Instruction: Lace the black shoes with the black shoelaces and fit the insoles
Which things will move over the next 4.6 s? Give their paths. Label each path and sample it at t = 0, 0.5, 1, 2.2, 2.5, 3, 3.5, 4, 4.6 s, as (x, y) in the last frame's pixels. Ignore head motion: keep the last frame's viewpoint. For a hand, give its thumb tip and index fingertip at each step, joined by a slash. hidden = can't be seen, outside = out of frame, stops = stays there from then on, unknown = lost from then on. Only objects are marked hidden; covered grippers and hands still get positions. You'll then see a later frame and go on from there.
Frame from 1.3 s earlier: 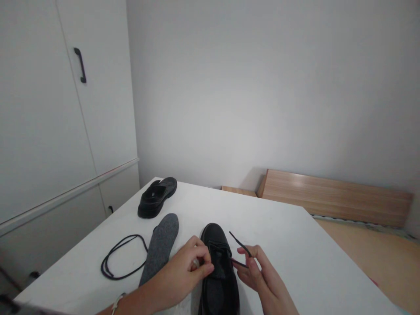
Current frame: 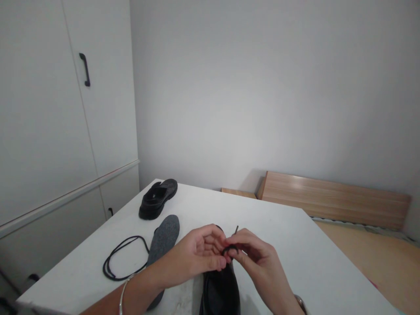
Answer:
black shoe: (220, 280) (220, 280) (220, 280) (219, 271) (220, 273) stops
black shoelace: (230, 249) (223, 253) (219, 255) (219, 252) (221, 252) (226, 247) (223, 251) (221, 256) (223, 248)
left hand: (231, 263)/(227, 247) (198, 225)/(199, 231) (203, 254)/(205, 260) (208, 275)/(219, 264) (208, 265)/(214, 272) (234, 257)/(232, 256) (226, 256)/(232, 262) (203, 251)/(201, 254) (228, 251)/(229, 256)
right hand: (228, 250)/(226, 245) (259, 240)/(255, 236) (239, 262)/(232, 269) (236, 278)/(218, 262) (232, 267)/(221, 269) (227, 243)/(225, 248) (223, 247)/(216, 254) (244, 255)/(244, 260) (226, 254)/(224, 252)

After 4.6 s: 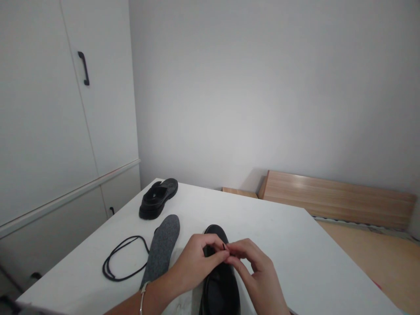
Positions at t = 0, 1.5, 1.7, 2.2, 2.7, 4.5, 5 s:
black shoe: (220, 277) (220, 277) (220, 277) (220, 277) (230, 266) (279, 249) (279, 249)
black shoelace: (224, 249) hidden (224, 253) (221, 254) (277, 233) stops
black shoe: (157, 199) (157, 199) (157, 199) (157, 199) (161, 195) (198, 250) (198, 250)
gray insole: (159, 257) (159, 257) (159, 257) (159, 257) (159, 257) (160, 256) (220, 246)
left hand: (229, 252)/(230, 257) (224, 256)/(231, 256) (223, 252)/(222, 260) (217, 266)/(216, 263) (152, 207)/(157, 198) (152, 261)/(155, 247) unknown
right hand: (227, 255)/(225, 252) (226, 250)/(223, 257) (230, 256)/(227, 258) (232, 254)/(230, 256) (248, 265)/(239, 251) unknown

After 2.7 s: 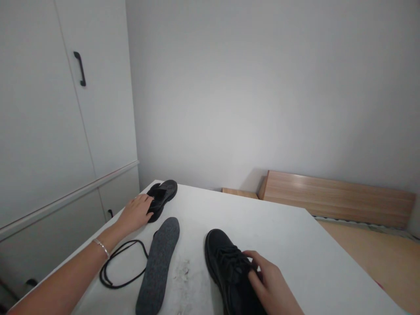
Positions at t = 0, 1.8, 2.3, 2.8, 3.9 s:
black shoe: (231, 274) (280, 257) stops
black shoe: (159, 198) (197, 262) (197, 262) (197, 262) (209, 267)
gray insole: (157, 264) (160, 263) (229, 257) (234, 267) (211, 262)
left hand: (151, 210)/(156, 201) (151, 266)/(154, 251) unknown

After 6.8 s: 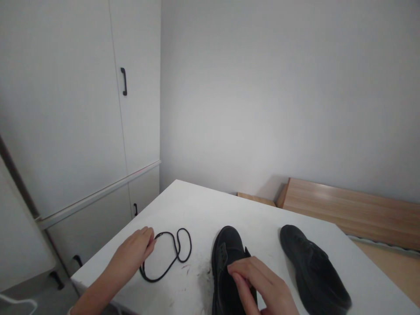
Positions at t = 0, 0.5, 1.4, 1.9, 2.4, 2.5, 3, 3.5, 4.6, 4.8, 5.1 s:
black shoe: (225, 265) (225, 265) (225, 265) (225, 265) (225, 265) (225, 265) (225, 265) (225, 265) (236, 267) (238, 270) (238, 270)
black shoelace: (165, 255) (200, 254) (228, 245) (228, 241) (228, 239) (229, 239) (223, 234) (224, 234) (209, 254) (242, 236) (244, 231)
left hand: (155, 239)/(151, 246) (203, 243)/(198, 252) (170, 192)/(168, 188) (171, 186)/(171, 185) (175, 192)/(174, 189) (186, 200)/(186, 199) (220, 245)/(221, 250) (219, 245)/(224, 249) (224, 244)/(229, 248) (237, 234)/(239, 236) (244, 228)/(246, 233)
right hand: (233, 274)/(224, 278) (226, 243)/(220, 252) (309, 228)/(303, 225) (322, 221)/(316, 221) (299, 225)/(295, 221) (279, 231)/(276, 231) (251, 250)/(248, 254) (250, 249)/(248, 254) (248, 245)/(239, 249) (245, 235)/(243, 239) (244, 228)/(244, 231)

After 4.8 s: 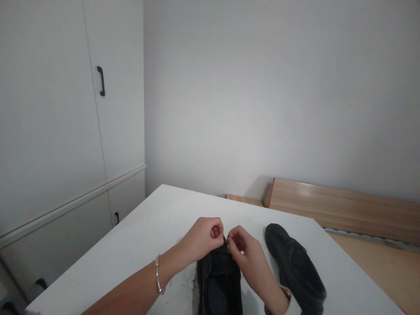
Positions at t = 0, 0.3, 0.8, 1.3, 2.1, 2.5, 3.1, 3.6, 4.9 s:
black shoelace: (225, 240) (226, 235) (206, 231) (229, 227) (226, 201) (239, 200) (238, 223) (224, 250) (222, 250)
left hand: (220, 238)/(223, 240) (227, 232)/(228, 237) (208, 233)/(206, 228) (219, 219)/(221, 216) (236, 263)/(232, 254) (235, 245)/(225, 227) (244, 178)/(244, 186) (144, 195)/(147, 199) (205, 251)/(210, 259)
right hand: (228, 239)/(226, 243) (225, 232)/(226, 235) (224, 233)/(226, 234) (237, 219)/(239, 218) (237, 155)/(241, 150) (255, 153)/(261, 150) (290, 163)/(295, 161) (330, 246)/(331, 244) (241, 258)/(235, 258)

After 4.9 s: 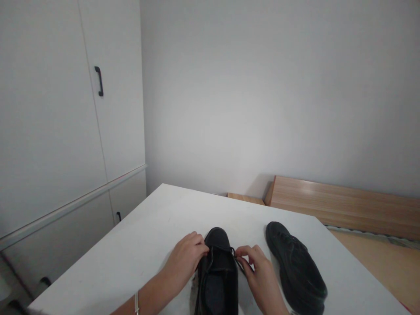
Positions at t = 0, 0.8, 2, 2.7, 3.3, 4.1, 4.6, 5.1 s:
black shoe: (217, 274) (220, 283) (217, 276) (217, 276) (217, 276) (217, 276) (221, 277) (221, 288)
black shoelace: (221, 249) (225, 252) (231, 236) (219, 250) (218, 250) (221, 251) (224, 253) (223, 255)
left hand: (204, 250)/(209, 258) (211, 254)/(216, 258) (238, 210)/(234, 211) (188, 204)/(187, 210) (182, 230)/(184, 232) (205, 257)/(210, 262) (214, 263)/(220, 258) (213, 259)/(219, 261)
right hand: (241, 257)/(235, 257) (239, 261)/(225, 259) (237, 212)/(234, 210) (279, 224)/(276, 225) (262, 254)/(260, 256) (239, 259)/(236, 268) (235, 259)/(228, 259) (238, 259)/(225, 261)

